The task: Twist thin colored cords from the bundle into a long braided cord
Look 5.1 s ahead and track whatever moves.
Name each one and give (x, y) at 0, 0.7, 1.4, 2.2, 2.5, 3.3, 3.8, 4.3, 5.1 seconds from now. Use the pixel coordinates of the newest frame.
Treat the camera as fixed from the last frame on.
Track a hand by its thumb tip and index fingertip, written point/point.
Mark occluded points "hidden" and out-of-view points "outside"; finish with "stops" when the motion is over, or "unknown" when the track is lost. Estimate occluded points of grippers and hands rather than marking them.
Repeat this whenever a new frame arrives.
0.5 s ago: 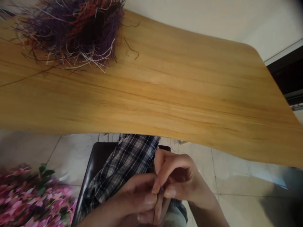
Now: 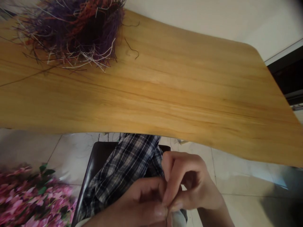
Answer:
thin purple twisted cord: (168, 209) (170, 204) (169, 186) (170, 188) (169, 185) (170, 186) (170, 179) (171, 201) (175, 199)
left hand: (167, 205)/(170, 208) (172, 202)/(176, 216) (169, 184)/(163, 196) (171, 189)/(165, 198) (170, 184)/(163, 194) (169, 183)/(164, 194) (166, 178)/(158, 190) (172, 202)/(164, 203) (173, 195)/(163, 199)
right hand: (166, 219)/(165, 200) (171, 215)/(166, 197) (168, 182)/(171, 184) (172, 192)/(170, 182) (169, 190)/(171, 182) (169, 187)/(168, 180) (168, 180)/(171, 176) (168, 210)/(168, 193) (177, 207)/(181, 196)

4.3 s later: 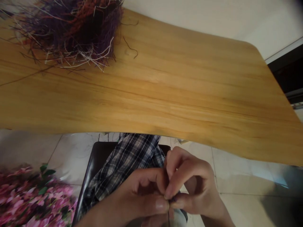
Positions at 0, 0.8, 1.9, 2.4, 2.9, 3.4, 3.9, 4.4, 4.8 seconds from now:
thin purple twisted cord: (169, 201) (174, 198) (166, 165) (166, 186) (165, 195) (172, 199) (171, 194) (157, 152) (156, 152)
left hand: (170, 202)/(163, 202) (171, 194)/(162, 199) (166, 167)/(161, 180) (161, 185)/(168, 194) (168, 191)/(169, 210) (171, 197)/(176, 205) (170, 191)/(172, 206) (154, 156)/(157, 159) (151, 153)/(154, 157)
right hand: (167, 210)/(167, 193) (176, 206)/(180, 196) (168, 165)/(168, 166) (170, 186)/(167, 181) (167, 194)/(163, 185) (176, 202)/(172, 193) (174, 193)/(170, 187) (162, 163)/(158, 160) (163, 155)/(160, 157)

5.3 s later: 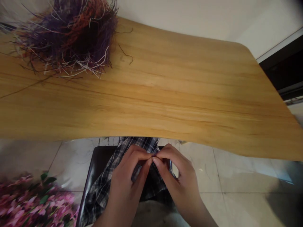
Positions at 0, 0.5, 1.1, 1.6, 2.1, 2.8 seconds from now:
left hand: (149, 159)/(153, 163) (148, 163)/(154, 164) (149, 156)/(153, 160) (149, 154)/(156, 157) (153, 156)/(159, 151) (126, 135)/(127, 140)
right hand: (157, 160)/(155, 167) (159, 156)/(154, 158) (159, 161)/(155, 166) (163, 152)/(161, 156) (162, 158)/(158, 165) (145, 186)/(137, 186)

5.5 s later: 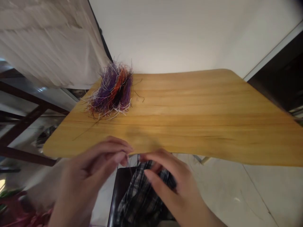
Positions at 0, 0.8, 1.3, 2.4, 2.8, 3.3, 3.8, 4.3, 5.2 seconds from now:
thin purple twisted cord: (129, 159) (156, 165) (157, 154) (158, 162) (160, 160) (159, 157) (157, 154) stops
left hand: (121, 155)/(123, 155) (154, 162)/(155, 167) (151, 156)/(153, 157) (157, 158)/(158, 160) (159, 160)/(160, 164) (157, 157)/(159, 162) (157, 157)/(158, 162) (156, 159)/(159, 161) (156, 156)/(157, 155)
right hand: (147, 175)/(140, 163) (156, 169)/(149, 190) (164, 164)/(159, 164) (160, 170)/(156, 170) (165, 168)/(161, 170) (171, 162)/(165, 158) (163, 163)/(160, 159) (165, 160)/(160, 157) (165, 162)/(160, 160)

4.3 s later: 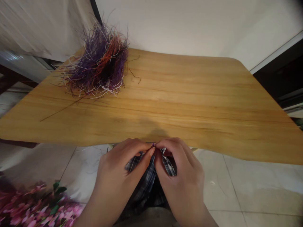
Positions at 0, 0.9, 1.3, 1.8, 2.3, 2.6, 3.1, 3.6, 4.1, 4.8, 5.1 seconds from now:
thin purple twisted cord: (154, 146) (154, 144) (150, 142) (143, 141) (151, 144) (152, 142) (152, 142) (152, 143) (151, 144) (155, 143) (156, 141)
left hand: (150, 151)/(153, 152) (150, 147)/(152, 146) (151, 144)/(152, 144) (147, 134)/(146, 133) (151, 142)/(148, 141) (151, 144)/(153, 144) (152, 143)/(148, 143) (152, 142)/(151, 141) (152, 143)/(151, 142) (157, 143)/(157, 142) (159, 139)/(155, 138)
right hand: (160, 151)/(155, 148) (160, 154)/(155, 152) (161, 148)/(156, 147) (170, 148)/(163, 148) (156, 145)/(153, 146) (158, 144)/(156, 147) (158, 145)/(154, 149) (156, 146)/(154, 150) (160, 149)/(159, 151) (159, 147)/(165, 148) (158, 142)/(162, 145)

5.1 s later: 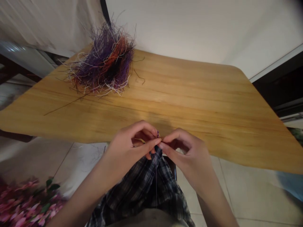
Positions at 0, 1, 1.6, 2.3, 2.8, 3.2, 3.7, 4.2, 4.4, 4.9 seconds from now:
thin purple twisted cord: (159, 142) (162, 144) (161, 142) (159, 141) (157, 142) (156, 142) (155, 141) (156, 135) (153, 136) (157, 150)
left hand: (162, 139)/(158, 139) (163, 141)/(162, 144) (160, 140)/(157, 143) (160, 140)/(155, 141) (158, 141)/(157, 139) (155, 144)/(152, 142) (156, 140)/(157, 142) (155, 137)/(155, 139) (151, 131)/(153, 131) (161, 147)/(164, 141)
right hand: (160, 143)/(164, 146) (162, 145)/(165, 147) (165, 142)/(167, 143) (161, 146)/(164, 145) (163, 145)/(163, 140) (161, 150)/(156, 152) (165, 148)/(159, 151) (179, 141)/(168, 138) (165, 174)/(150, 169) (180, 181)/(167, 172)

